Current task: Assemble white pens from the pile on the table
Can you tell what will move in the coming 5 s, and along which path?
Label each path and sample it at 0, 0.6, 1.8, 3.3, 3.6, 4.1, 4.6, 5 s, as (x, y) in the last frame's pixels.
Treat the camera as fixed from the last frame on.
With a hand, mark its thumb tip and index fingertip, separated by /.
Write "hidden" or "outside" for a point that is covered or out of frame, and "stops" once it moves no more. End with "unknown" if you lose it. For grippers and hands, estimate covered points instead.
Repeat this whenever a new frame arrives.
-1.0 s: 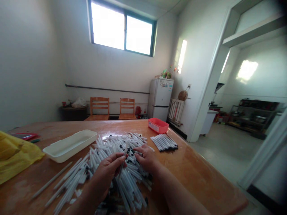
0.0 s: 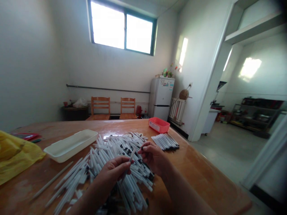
white pen barrel: (130, 158) (133, 161) (134, 161) (135, 164) (134, 163) stops
left hand: (132, 162)/(133, 163) (134, 164)/(136, 165) (135, 166)/(137, 164) (135, 170)/(136, 172) (134, 169)/(134, 170) (135, 169)/(135, 170) (135, 170)/(134, 172) (136, 168)/(138, 168)
right hand: (144, 150)/(144, 147) (145, 147)/(145, 144) (142, 151)/(143, 150) (141, 151)/(146, 158) (140, 150)/(141, 156) (141, 151)/(144, 158) (141, 151)/(145, 158) (142, 149)/(147, 157)

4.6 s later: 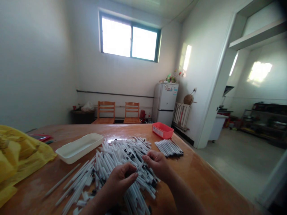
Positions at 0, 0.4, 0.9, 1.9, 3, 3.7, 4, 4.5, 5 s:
white pen barrel: (138, 168) (140, 167) (139, 167) (121, 156) (123, 161) (125, 160) stops
left hand: (139, 174)/(138, 177) (140, 173)/(141, 173) (140, 172)/(139, 175) (124, 155)/(123, 156) (123, 155)/(122, 159) (126, 156)/(125, 159) stops
right hand: (144, 156)/(148, 163) (145, 154)/(150, 162) (145, 154)/(151, 163) (153, 179)/(154, 178) (137, 173)/(140, 171) (137, 168)/(138, 168) (138, 168)/(139, 168) (138, 169)/(140, 170) (136, 169)/(138, 169)

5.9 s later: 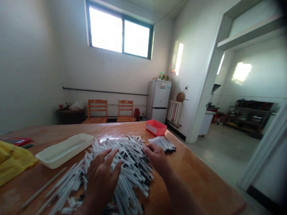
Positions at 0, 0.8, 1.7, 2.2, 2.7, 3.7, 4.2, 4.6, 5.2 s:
white pen barrel: (141, 148) (155, 146) (153, 145) (153, 145) (153, 145) hidden hidden hidden hidden
white pen barrel: hidden hidden hidden hidden hidden hidden hidden (118, 169) (121, 164)
left hand: (120, 162)/(118, 150) (119, 162)/(117, 156) (119, 162)/(119, 158) (118, 161)/(118, 158) (119, 161)/(119, 158) (118, 161)/(118, 159) (119, 170)/(123, 165) (119, 172)/(122, 169) (121, 167)/(123, 165)
right hand: (145, 148)/(145, 153) (162, 150)/(163, 152) (147, 159)/(147, 159) (144, 158)/(144, 157) unknown

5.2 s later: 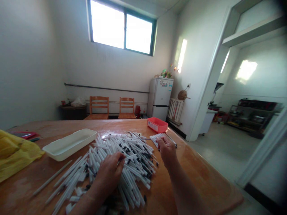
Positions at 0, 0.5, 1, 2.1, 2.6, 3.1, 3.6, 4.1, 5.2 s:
white pen barrel: (125, 158) (114, 157) (112, 154) (115, 151) (117, 151) (118, 151) (121, 153) (127, 151) (126, 155)
thin black ink refill: (147, 139) (143, 141) (140, 146) (140, 146) (139, 145) (133, 147) (125, 152) hidden hidden
left hand: (124, 161)/(126, 159) (117, 152)/(118, 149) (114, 153)/(114, 147) (111, 154)/(108, 152) (113, 154)/(110, 153) (116, 154)/(113, 152) (120, 155)/(113, 150) (122, 155)/(119, 146) (128, 159)/(130, 155)
right hand: (159, 138)/(158, 144) (155, 140)/(154, 145) (152, 142)/(153, 147) (153, 142)/(154, 147) (151, 142)/(152, 148) (145, 145)/(144, 148) (136, 151)/(133, 153) (141, 149)/(139, 150) (158, 164)/(159, 164)

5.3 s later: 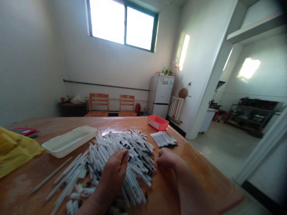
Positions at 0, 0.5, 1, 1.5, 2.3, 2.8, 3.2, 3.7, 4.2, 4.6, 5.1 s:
white pen barrel: (127, 153) (129, 152) (132, 154) (134, 155) stops
small pen tip: (157, 160) (149, 152) (143, 151) (142, 152) (141, 153) (139, 153) (139, 154) (140, 153) (139, 155) (140, 154) (140, 152)
left hand: (129, 157)/(131, 153) (130, 157)/(133, 153) (133, 160)/(138, 155) (135, 160)/(140, 157) (135, 161)/(139, 158) (135, 162)/(138, 159) stops
right hand: (159, 164)/(160, 163) (150, 152)/(150, 151) (144, 151)/(144, 149) (144, 153)/(144, 151) (143, 154)/(142, 152) (140, 152)/(147, 159) (140, 153)/(144, 157) (140, 151)/(144, 157) (140, 154)/(145, 159) (140, 153)/(144, 158) (141, 149)/(145, 158)

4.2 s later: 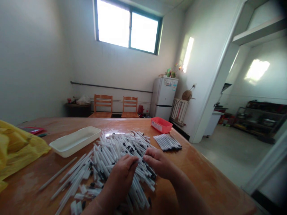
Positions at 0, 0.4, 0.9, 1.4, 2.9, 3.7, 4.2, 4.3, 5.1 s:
white pen barrel: (139, 159) (138, 160) (138, 159) (137, 159) (106, 150) (109, 151) (115, 153) (117, 152) (121, 153)
clear and black pen cap: hidden hidden hidden hidden hidden hidden (140, 161) (139, 161) (134, 162)
left hand: (138, 164)/(142, 163) (138, 163)/(141, 163) (137, 163)/(141, 163) (137, 164)/(140, 164) (109, 146)/(106, 147) (111, 147)/(108, 148) (114, 147)/(112, 148) (116, 147)/(113, 148) (121, 148)/(118, 149)
right hand: (144, 157)/(149, 162) (144, 156)/(148, 161) (145, 152)/(149, 161) (143, 154)/(149, 161) (152, 160)/(149, 159) (147, 166)/(146, 165) (140, 163)/(141, 160) (139, 165)/(139, 161) (136, 167)/(135, 167)

